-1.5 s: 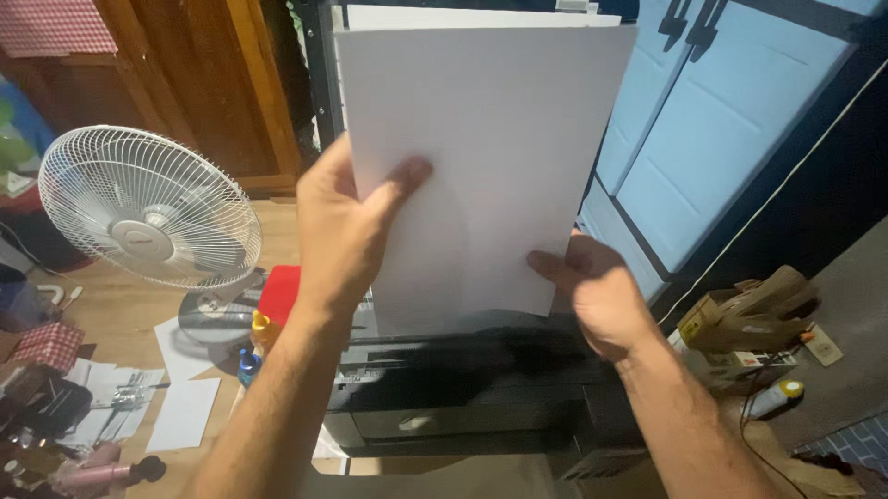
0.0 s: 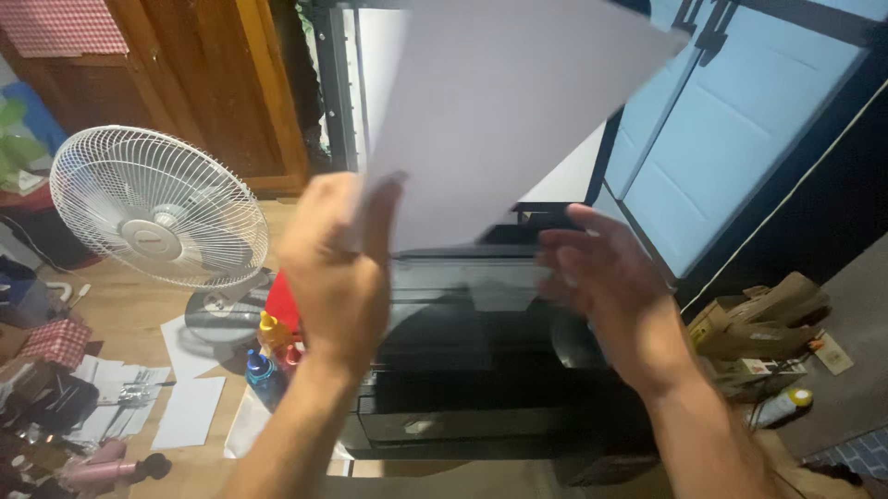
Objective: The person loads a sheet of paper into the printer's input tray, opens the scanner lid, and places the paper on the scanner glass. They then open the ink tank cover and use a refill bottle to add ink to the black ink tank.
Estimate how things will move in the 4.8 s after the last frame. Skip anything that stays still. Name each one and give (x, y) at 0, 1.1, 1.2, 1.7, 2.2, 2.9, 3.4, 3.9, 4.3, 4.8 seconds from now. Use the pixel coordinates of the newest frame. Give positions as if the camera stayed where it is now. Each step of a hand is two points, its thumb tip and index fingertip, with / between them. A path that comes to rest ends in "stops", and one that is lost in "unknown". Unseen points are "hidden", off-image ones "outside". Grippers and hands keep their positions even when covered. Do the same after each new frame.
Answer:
white paper sheet: (493, 104) (472, 292) (474, 292) (484, 300) (480, 302) (481, 301) (479, 298) (487, 303) stops
left hand: (392, 200)/(394, 176) (496, 364)/(488, 341) (498, 364)/(491, 342) (504, 366)/(503, 350) (507, 363)/(504, 350) (511, 362)/(504, 350) (504, 357)/(503, 339) (509, 362)/(509, 350) (520, 369)/(512, 360) (529, 378)/(523, 367)
right hand: (603, 234)/(566, 210) (580, 304)/(583, 265) (581, 306)/(589, 264) (592, 315)/(607, 256) (595, 322)/(579, 290) (616, 343)/(595, 302) (616, 338)/(616, 307) (650, 334)/(619, 305) (624, 349)/(610, 310) (641, 347)/(618, 316)

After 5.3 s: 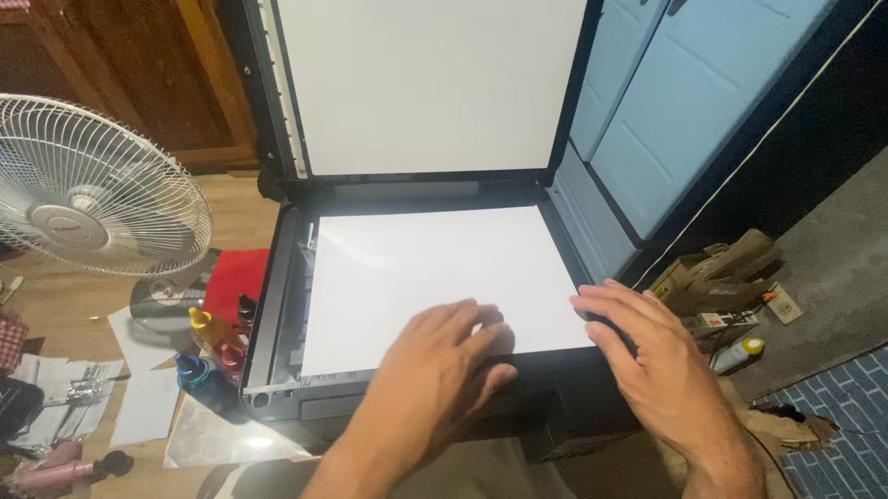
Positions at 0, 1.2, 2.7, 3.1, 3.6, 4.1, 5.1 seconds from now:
left hand: (505, 372)/(497, 345) (485, 386)/(465, 332) (575, 408)/(553, 343) (578, 405)/(555, 347) (578, 402)/(556, 348) (506, 390)/(490, 335) (395, 411)/(388, 366)
right hand: (592, 327)/(578, 301) (473, 306)/(460, 261) (570, 343)/(534, 266) (576, 344)/(537, 267) (575, 336)/(551, 274) (548, 330)/(516, 299) (491, 369)/(485, 331)

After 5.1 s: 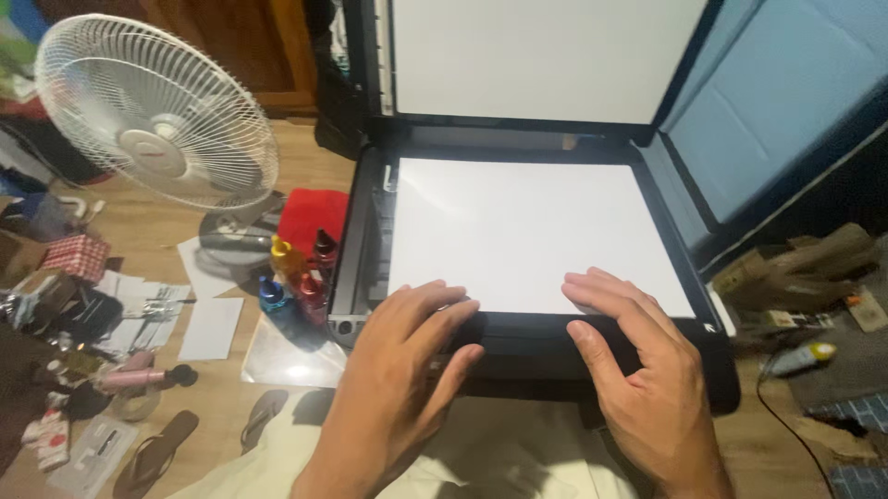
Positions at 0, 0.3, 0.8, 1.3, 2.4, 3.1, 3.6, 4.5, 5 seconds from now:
black ink tank cover: (715, 377) (715, 377) (715, 377) (715, 377) (690, 372) (685, 370) (686, 373) (696, 449) (714, 448)
left hand: (472, 352)/(470, 308) (461, 351)/(456, 301) (424, 351)/(428, 310) (619, 425)/(625, 400) (663, 419)/(640, 355) (666, 420)/(642, 357) (661, 423)/(644, 365) (682, 477)/(665, 466) (690, 456)/(682, 436)
right hand: (570, 325)/(567, 287) (521, 335)/(517, 289) (604, 306)/(603, 265) (678, 347)/(686, 315) (687, 355)/(708, 327) (693, 364)/(708, 330) (698, 369)/(722, 334) (727, 498)/(732, 468) (719, 451)/(714, 410)

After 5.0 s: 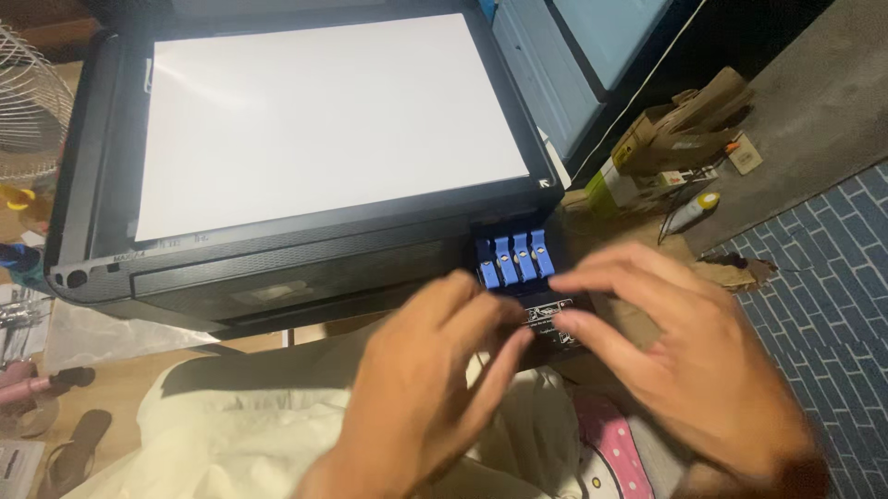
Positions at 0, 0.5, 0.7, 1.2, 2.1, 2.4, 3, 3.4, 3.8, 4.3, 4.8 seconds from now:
blue ink tank cap (black plug): (488, 273) (488, 273) (488, 273) (488, 273) (488, 273) (488, 273) (504, 270) (512, 268) (518, 320) hidden hidden
left hand: (521, 342)/(512, 322) (491, 283)/(491, 189) (473, 280)/(476, 189) (452, 285)/(441, 189) (439, 298)/(436, 189) (434, 297)/(435, 190) (505, 300)/(489, 207) (543, 332)/(490, 218) (554, 343)/(494, 244) (513, 285)/(493, 237) (505, 279)/(498, 244)
right hand: (563, 329)/(562, 287) (538, 261)/(531, 234) (535, 258)/(526, 234) (520, 256)/(509, 227) (512, 254)/(502, 231) (512, 248)/(503, 234) (525, 243)/(514, 218) (531, 282)/(528, 266) (550, 338)/(542, 315) (555, 268)/(554, 243) (561, 256)/(562, 228)

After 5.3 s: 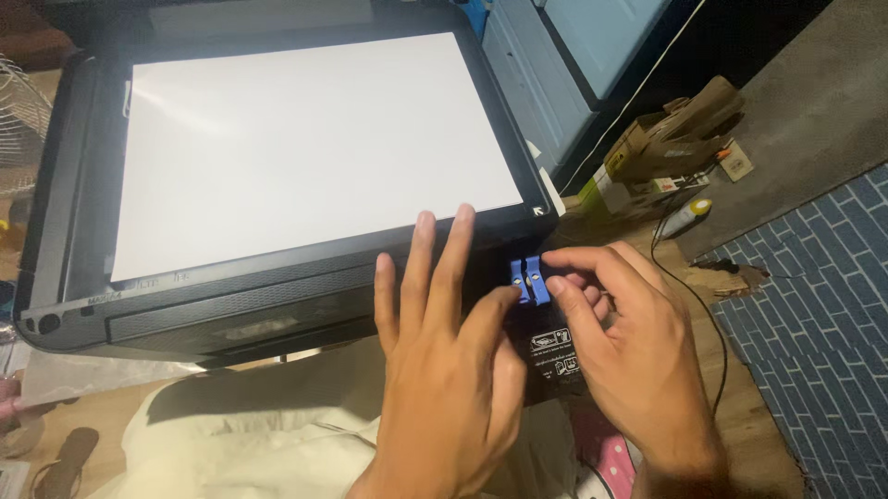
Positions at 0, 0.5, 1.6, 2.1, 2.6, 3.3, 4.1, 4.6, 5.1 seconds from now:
blue ink tank cap (yellow plug): (505, 292) (522, 339) stops
blue ink tank cap (magenta plug): (520, 280) (520, 280) (524, 282) (542, 314) hidden hidden hidden (535, 330) (535, 330)
blue ink tank cap (cyan plug): (537, 281) (537, 281) (537, 281) (537, 281) (537, 281) (539, 259) (558, 320) stops
left hand: (504, 344)/(508, 292) (496, 419)/(525, 365) (505, 331)/(503, 262) (519, 331)/(516, 267) (527, 316)/(514, 255) (531, 297)/(517, 261) (522, 366)/(549, 325) (461, 408)/(489, 345) (491, 384)/(457, 287)
right hand: (557, 281)/(553, 256) (549, 282)/(542, 256) (531, 268)/(523, 256) (561, 333)/(557, 312) (573, 327)/(569, 304) (597, 270)/(566, 210) (579, 291)/(579, 229) (556, 311)/(559, 257) (527, 352)/(548, 265)

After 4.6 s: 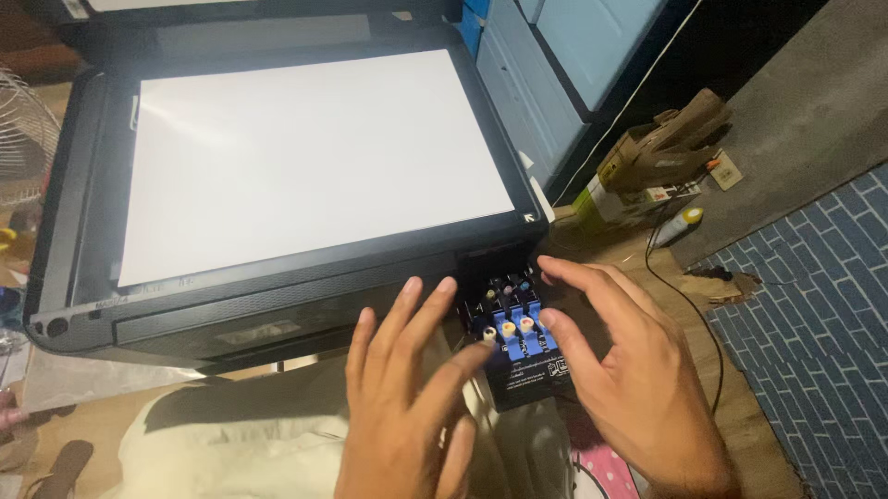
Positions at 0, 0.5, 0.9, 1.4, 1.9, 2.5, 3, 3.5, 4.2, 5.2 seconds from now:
black ink refill bottle: hidden hidden hidden hidden hidden (65, 234) (65, 234) (65, 234) hidden outside
left hand: (456, 412)/(483, 350) (485, 388)/(450, 293) (509, 382)/(464, 283) (466, 388)/(424, 295) (421, 390)/(386, 306) (337, 399)/(291, 310) (80, 392)/(6, 316) outside (120, 236)/(108, 222) (32, 201)/(3, 171)
right hand: (549, 315)/(551, 262) (521, 356)/(541, 270) (526, 358)/(541, 272) (521, 359)/(542, 266) (536, 337)/(565, 247) (473, 339)/(482, 251) (293, 359)/(282, 253) (61, 381)/(3, 235) (17, 326)/outside (77, 275)/(104, 162)

